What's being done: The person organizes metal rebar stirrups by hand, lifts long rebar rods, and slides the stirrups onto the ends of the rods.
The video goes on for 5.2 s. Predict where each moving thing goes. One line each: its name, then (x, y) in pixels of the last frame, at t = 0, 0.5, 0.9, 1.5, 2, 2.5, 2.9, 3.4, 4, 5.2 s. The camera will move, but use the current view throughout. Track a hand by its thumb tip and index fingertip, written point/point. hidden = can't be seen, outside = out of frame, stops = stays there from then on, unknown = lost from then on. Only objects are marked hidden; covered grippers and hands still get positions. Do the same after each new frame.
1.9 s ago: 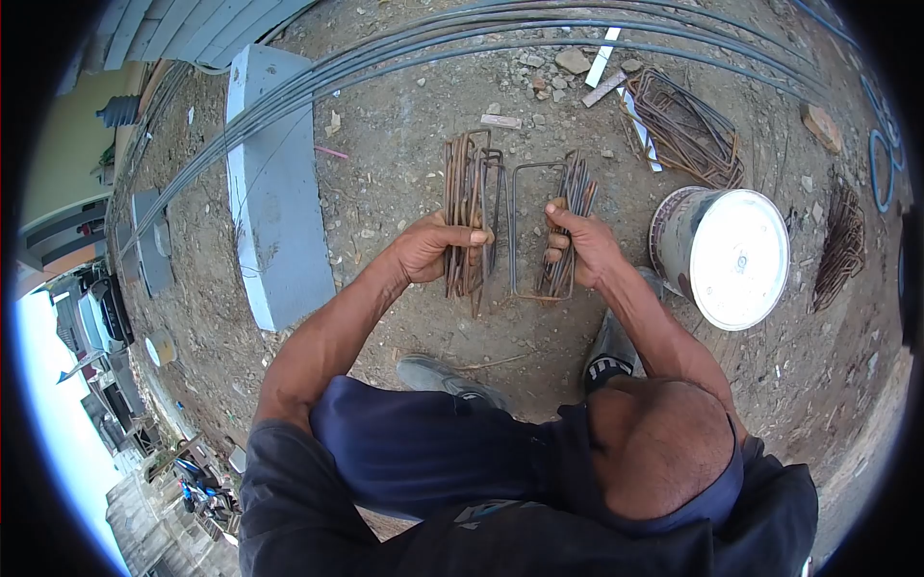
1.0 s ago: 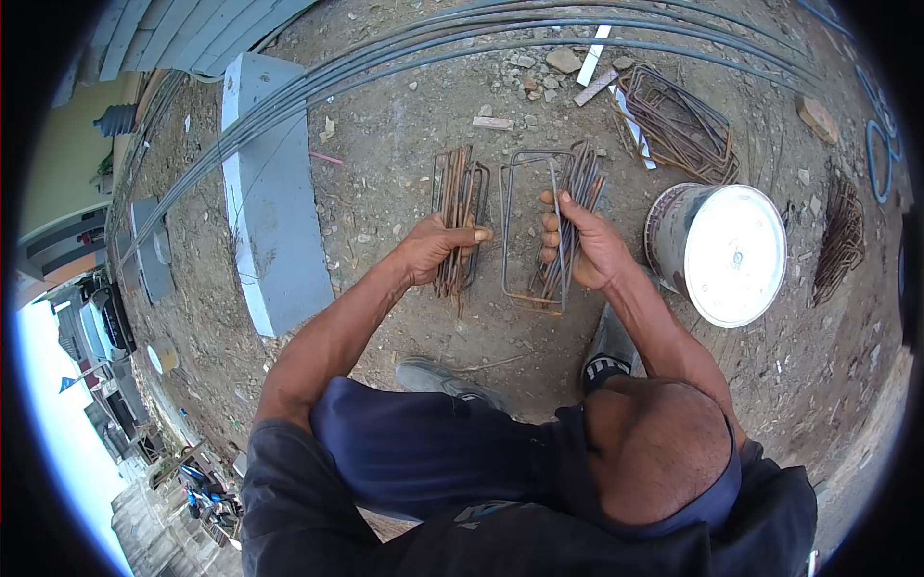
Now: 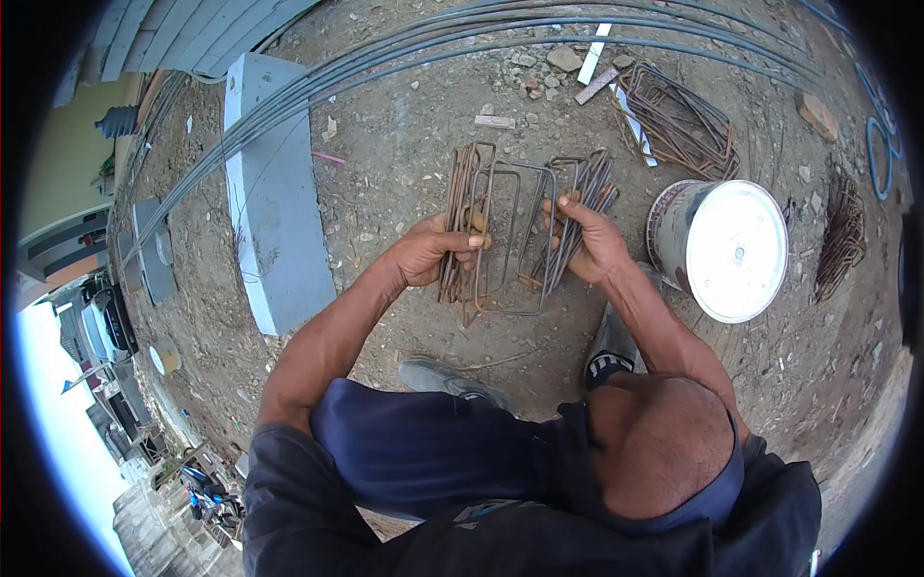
bundle of rusty and grey rebar stirrups: (567, 225) (561, 224) (567, 237) (548, 254) (570, 237) (547, 232) (549, 231) (543, 233) (548, 230) (533, 230)
small bundle of rusty rebar stirrups: (475, 228) (471, 186) (476, 193) (492, 219) (442, 203) (475, 216) (482, 214) (481, 219) (476, 214) (475, 194)
left hand: (481, 239)/(485, 228) (475, 234)/(474, 228) (466, 250)/(465, 245) (511, 247)/(511, 237) (458, 198)/(460, 189) (485, 218)/(491, 205) (494, 227)/(499, 209) (496, 225)/(502, 216) (497, 221)/(493, 215) (489, 196)/(501, 183)
right hand: (562, 200)/(563, 202) (549, 223)/(551, 225) (548, 240)/(551, 238) (518, 248)/(514, 250) (550, 239)/(545, 230) (507, 246)/(508, 236) (508, 248)/(508, 237) (503, 243)/(503, 239) (521, 227)/(523, 232) (504, 242)/(501, 228)

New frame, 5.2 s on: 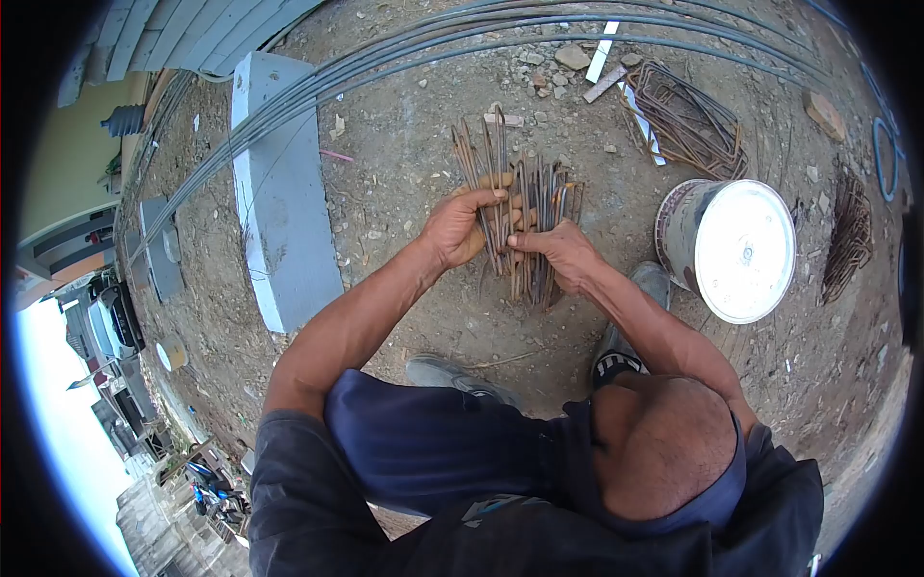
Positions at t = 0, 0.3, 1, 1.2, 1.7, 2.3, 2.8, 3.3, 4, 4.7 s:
bundle of rusty and grey rebar stirrups: (541, 228) (561, 223) (562, 230) (574, 248) (541, 188) (574, 206) (567, 207) (589, 188) (570, 217) (573, 218)
small bundle of rusty rebar stirrups: (484, 192) (488, 200) (462, 198) (464, 203) (468, 192) (484, 212) (507, 229) (489, 226) (491, 219) (498, 211)
left hand: (498, 194)/(510, 181) (499, 205)/(502, 194) (466, 188)/(471, 183) (469, 180)/(479, 184) (474, 173)/(486, 175) (493, 202)/(505, 202) (518, 236)/(528, 229) (489, 239)/(489, 222) (492, 225)/(491, 216) (510, 213)/(507, 200)
right hand: (513, 240)/(510, 227) (541, 225)/(537, 214) (559, 234)/(554, 230) (577, 254)/(573, 249) (516, 223)/(513, 209) (551, 192)/(549, 195) (546, 198)/(544, 198) (570, 179)/(569, 178) (544, 213)/(541, 213) (555, 208)/(549, 210)

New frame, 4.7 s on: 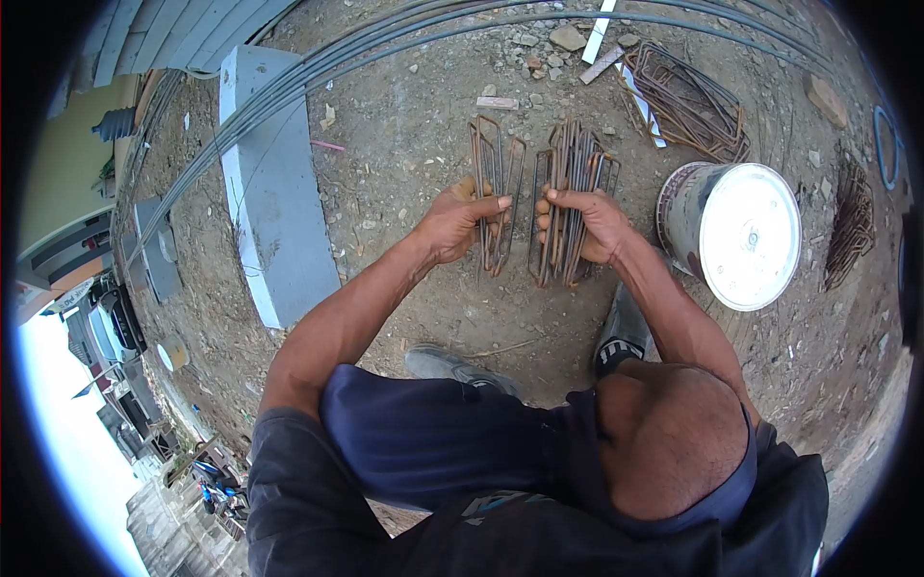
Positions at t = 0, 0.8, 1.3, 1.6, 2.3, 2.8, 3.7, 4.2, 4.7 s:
bundle of rusty and grey rebar stirrups: (572, 202) (569, 202) (570, 201) (569, 203) (561, 203) (568, 214) (568, 213) (583, 212) (566, 221)
small bundle of rusty rebar stirrups: (494, 196) (477, 191) (478, 184) (496, 201) (492, 235) (462, 195) (469, 226) (468, 219) (482, 197)
left hand: (506, 199)/(503, 185) (500, 195)/(494, 188) (477, 179)/(480, 178) (499, 198)/(501, 195) (498, 245)/(505, 240) (493, 214)/(486, 197) (479, 202)/(479, 211) (461, 198)/(469, 196) (477, 190)/(478, 187)
right hand: (553, 193)/(547, 194) (559, 193)/(549, 193) (558, 194)/(546, 191) (548, 191)/(540, 191) (543, 186)/(537, 193) (552, 194)/(548, 195) (573, 193)/(563, 194) (581, 177)/(569, 185) (542, 217)/(542, 222)

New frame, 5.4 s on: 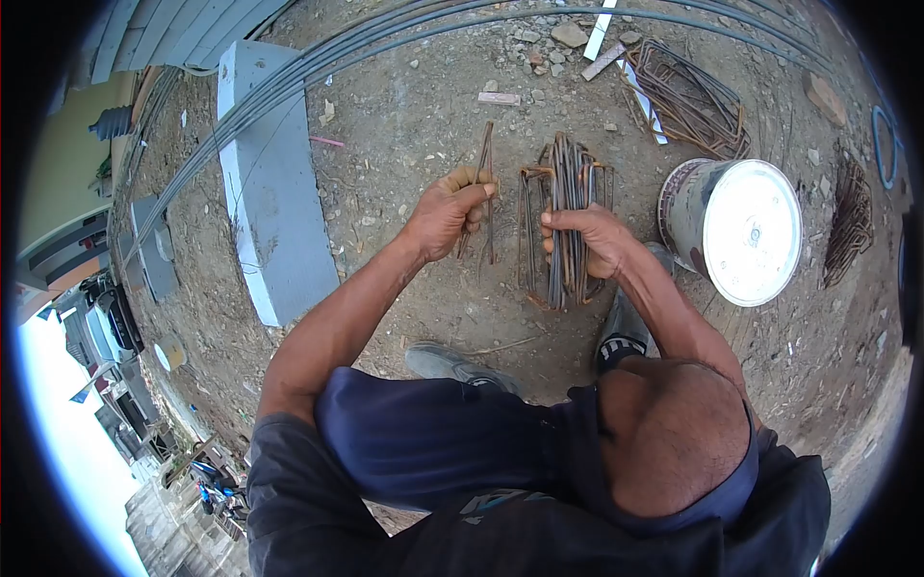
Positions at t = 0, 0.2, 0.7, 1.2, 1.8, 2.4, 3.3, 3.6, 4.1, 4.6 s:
small bundle of rusty rebar stirrups: (481, 192) (472, 181) (492, 204) (502, 205) (456, 188) (493, 224) hidden hidden hidden hidden
left hand: (493, 183)/(492, 187) (476, 163)/(477, 173) (509, 179)/(500, 196) (503, 184)/(514, 186) (424, 177)/(439, 160) (492, 216)/(502, 201) (511, 259)/(530, 268) (524, 251)/(544, 248) (517, 287)/(539, 279) (515, 282)/(538, 276)

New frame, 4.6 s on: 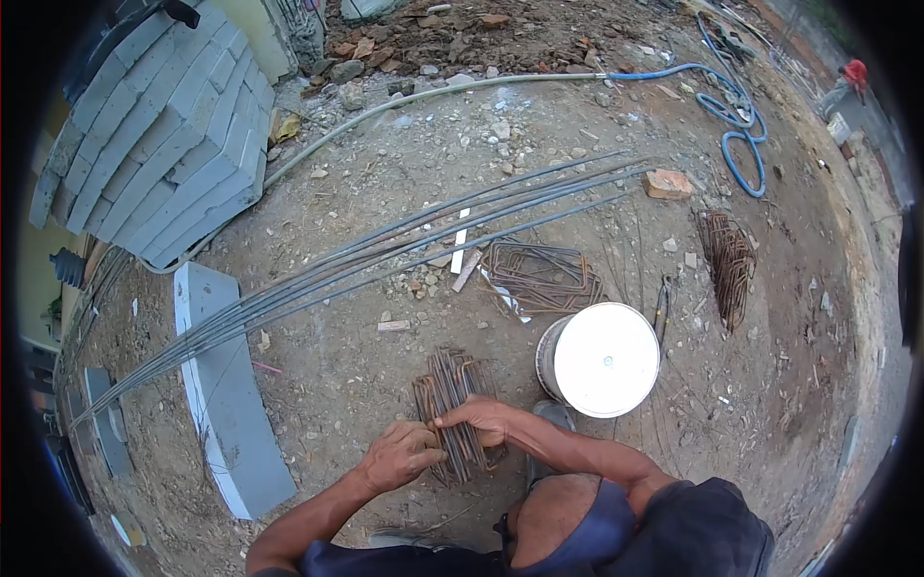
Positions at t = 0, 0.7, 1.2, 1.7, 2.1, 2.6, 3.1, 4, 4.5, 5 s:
bundle of rusty and grey rebar stirrups: (455, 414) (648, 233) (700, 218) (680, 234) (663, 228) (675, 195) (669, 172) (659, 171) (656, 176) (667, 189)
bunch of long grey rebar rods: (338, 273) (338, 273) (338, 273) (426, 236) (428, 239) (438, 236) stops
left hand: (429, 464)/(443, 456) (381, 374)/(366, 345) (280, 298)/(313, 297) (304, 282)/(320, 285) (301, 285)/(316, 291) (305, 287)/(316, 291) (301, 291)/(314, 294) (302, 292)/(317, 293) (305, 290)/(319, 289) (308, 274)/(316, 276)
right hand: (439, 420)/(434, 420) (665, 203)/(649, 205) (707, 187)/(701, 187) (677, 218)/(673, 221) (660, 212)/(656, 216) (669, 172)/(665, 174) (656, 152)/(654, 156) (651, 153)/(650, 159) (652, 157)/(650, 160) (663, 170)/(659, 172)

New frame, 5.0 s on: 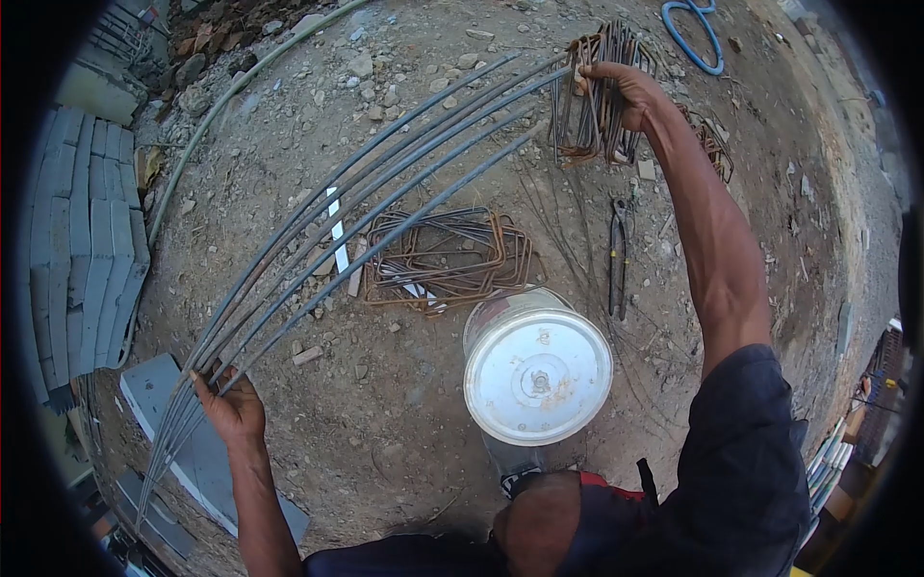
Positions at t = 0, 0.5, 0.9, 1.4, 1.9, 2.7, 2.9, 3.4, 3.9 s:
bundle of rusty and grey rebar stirrups: (599, 95) (588, 92) (589, 93) (587, 96) (563, 110) (554, 119) (557, 113) (601, 99) (591, 87)
right hand: (590, 69)/(583, 72) (573, 64)/(572, 68) (581, 61)/(574, 66) (574, 72)/(571, 76) (546, 86)/(544, 92) (540, 99)/(539, 104) (545, 89)/(538, 92) (586, 60)/(582, 63) (567, 56)/(568, 62)

